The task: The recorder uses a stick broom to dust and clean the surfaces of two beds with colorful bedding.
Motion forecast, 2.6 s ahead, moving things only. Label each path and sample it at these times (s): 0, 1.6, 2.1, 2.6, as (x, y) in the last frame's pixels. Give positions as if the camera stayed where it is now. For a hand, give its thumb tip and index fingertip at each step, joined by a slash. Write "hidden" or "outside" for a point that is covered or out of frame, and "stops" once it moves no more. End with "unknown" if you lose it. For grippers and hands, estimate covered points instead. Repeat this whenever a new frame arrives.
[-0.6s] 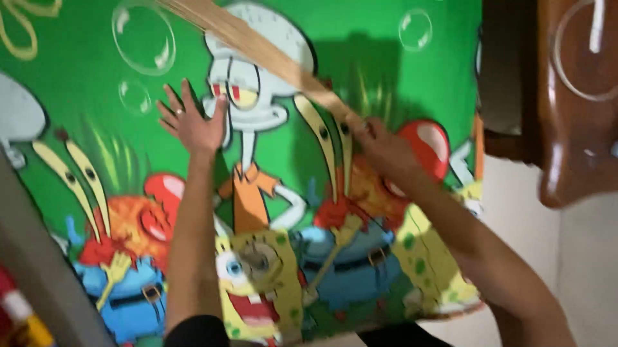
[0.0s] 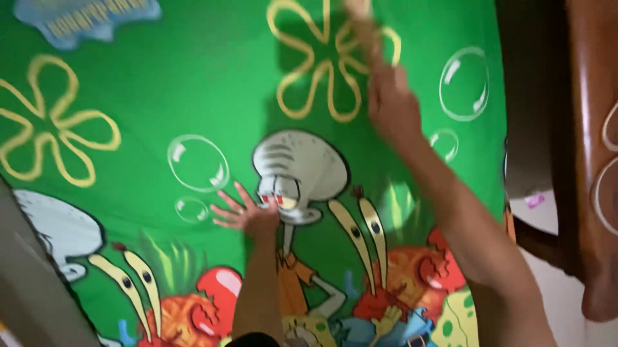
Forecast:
stick broom: (365, 31) hidden hidden (436, 216)
left hand: (269, 194)/(235, 183) (273, 198)/(237, 185) (273, 193)/(238, 183) (298, 240)/(284, 227)
right hand: (372, 85)/(374, 54) outside (377, 62)/(379, 53) (420, 266)/(431, 248)

